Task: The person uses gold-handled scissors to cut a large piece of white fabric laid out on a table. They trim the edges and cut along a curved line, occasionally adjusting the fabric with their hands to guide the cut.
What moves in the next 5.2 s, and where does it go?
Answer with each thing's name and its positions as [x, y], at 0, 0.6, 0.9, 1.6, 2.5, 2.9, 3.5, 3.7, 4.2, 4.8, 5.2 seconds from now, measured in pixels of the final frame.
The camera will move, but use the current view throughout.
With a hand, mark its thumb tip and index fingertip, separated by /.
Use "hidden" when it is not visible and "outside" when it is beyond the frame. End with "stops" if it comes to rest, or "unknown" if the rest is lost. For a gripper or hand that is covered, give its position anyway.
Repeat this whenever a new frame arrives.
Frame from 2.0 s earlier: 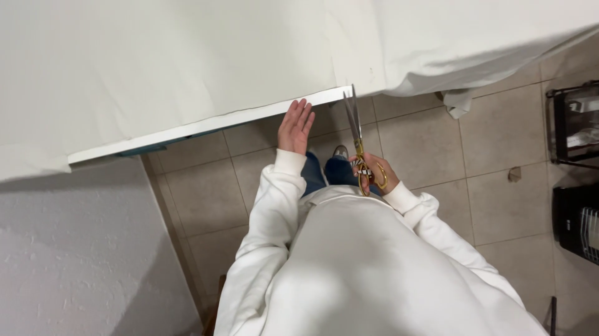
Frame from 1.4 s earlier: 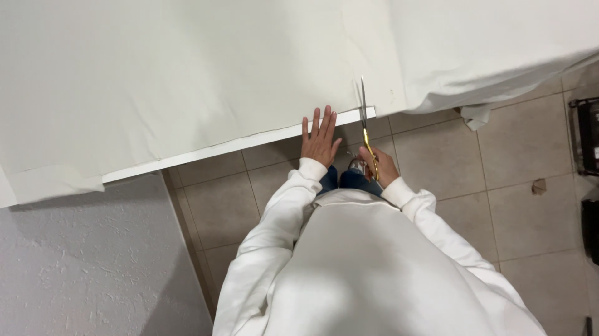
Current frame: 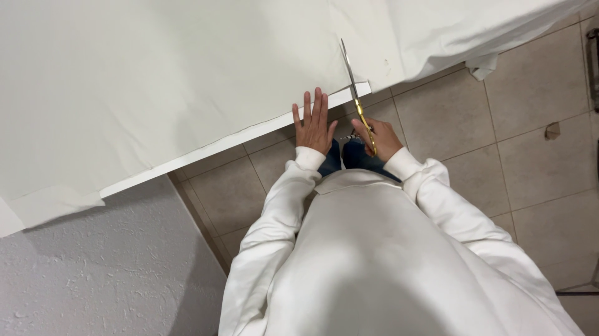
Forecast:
gold-handled scissors: [358, 103] [356, 91] [357, 92] [350, 81] [345, 58] [341, 46] [339, 26] [337, 25] [333, 10] outside outside
large white fabric: [192, 79] [192, 79] [192, 79] [168, 50] [183, 25] [178, 17] outside outside outside outside outside
left hand: [336, 121]/[323, 94] [342, 114]/[328, 88] [334, 92]/[331, 63] [329, 85]/[336, 73] [330, 91]/[336, 79] [330, 91]/[335, 83] [332, 92]/[337, 85] [330, 91]/[335, 83] [332, 94]/[336, 87] stops
right hand: [353, 121]/[360, 137] [350, 108]/[359, 129] [353, 106]/[361, 129] [345, 98]/[353, 119] [340, 71]/[343, 95] [336, 62]/[343, 86] [335, 45]/[344, 72] [332, 44]/[340, 69] [326, 25]/[338, 56] [325, 10]/[336, 45] [321, 9]/[332, 41]

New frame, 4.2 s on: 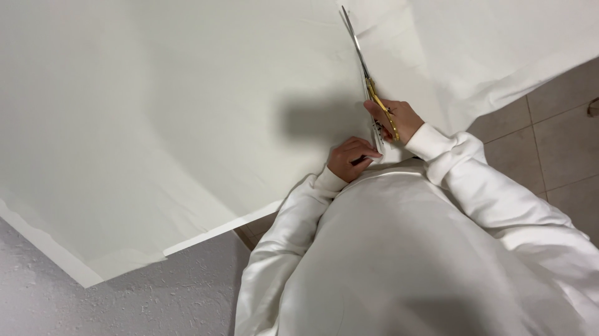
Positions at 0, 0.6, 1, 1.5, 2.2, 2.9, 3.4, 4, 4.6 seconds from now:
gold-handled scissors: [370, 83] [366, 70] [364, 70] [360, 57] [356, 44] [371, 70] [375, 77] stops
large white fabric: [211, 112] [206, 113] [198, 111] [200, 110] [200, 110] [200, 110] [238, 140] [228, 139] [217, 144]
left hand: [372, 159]/[377, 155] [373, 161]/[378, 157] [375, 162]/[379, 156] [362, 150]/[368, 132] [358, 153]/[366, 144] [376, 162]/[374, 148] [365, 148]/[361, 142] [330, 136]/[327, 129] [292, 112]/[289, 117]
right hand: [365, 102]/[377, 125] [363, 87]/[373, 113] [359, 88]/[370, 112] [354, 79]/[370, 105] [353, 59]/[366, 87] [349, 61]/[365, 84] [355, 65]/[362, 85] [354, 65]/[360, 83] [353, 67]/[356, 85]

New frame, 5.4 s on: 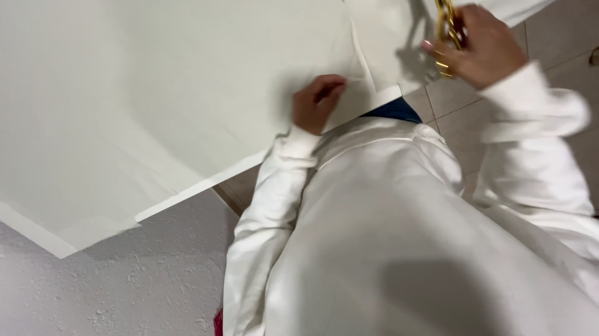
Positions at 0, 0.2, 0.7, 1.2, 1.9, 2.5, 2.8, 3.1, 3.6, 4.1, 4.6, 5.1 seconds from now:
gold-handled scissors: [447, 21] [417, 18] [409, 25] outside outside outside stops
left hand: [340, 87]/[340, 79] [360, 91]/[360, 81] [361, 92]/[366, 85] [380, 81]/[385, 70] [377, 53]/[379, 51] stops
right hand: [424, 49]/[445, 26] [406, 49]/[433, 10] [398, 68]/[430, 17] [419, 63]/[445, 4] [414, 51]/[428, 6] [419, 41]/outside [418, 40]/outside [422, 40]/outside [421, 41]/outside [420, 39]/outside stops

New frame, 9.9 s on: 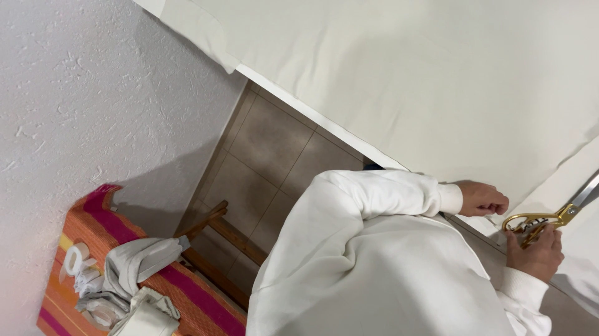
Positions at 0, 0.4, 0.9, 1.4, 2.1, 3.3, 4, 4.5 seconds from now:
gold-handled scissors: [565, 214] [566, 214] [565, 214] [565, 214] [566, 213] [557, 224] [593, 150] outside
left hand: [494, 212]/[497, 213] [494, 213]/[498, 214] [493, 212]/[497, 213] [493, 212]/[496, 214] [490, 214]/[494, 216] [532, 167]/[563, 148] [537, 170]/[568, 134] [534, 170]/[561, 131]
right hand: [506, 237]/[548, 232] [506, 237]/[548, 232] [506, 237]/[547, 232] [506, 237]/[548, 231] [507, 237]/[545, 231] [542, 237]/[521, 236] [584, 158]/[545, 170] [587, 138]/[552, 159]

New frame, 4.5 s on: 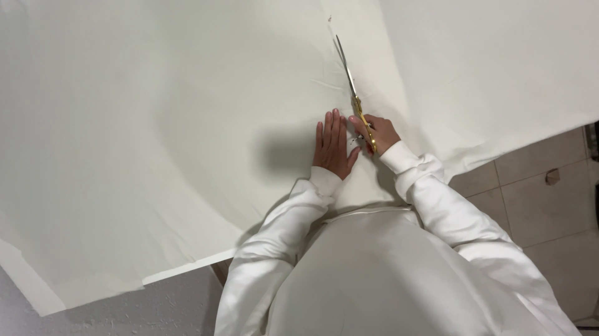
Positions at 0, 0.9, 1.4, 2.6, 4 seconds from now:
gold-handled scissors: [357, 101] [347, 88] [343, 71] [333, 53] [329, 27]
right hand: [351, 118]/[358, 136] [340, 102]/[352, 125] [338, 82]/[351, 110] [327, 61]/[341, 94] [321, 33]/[336, 67]

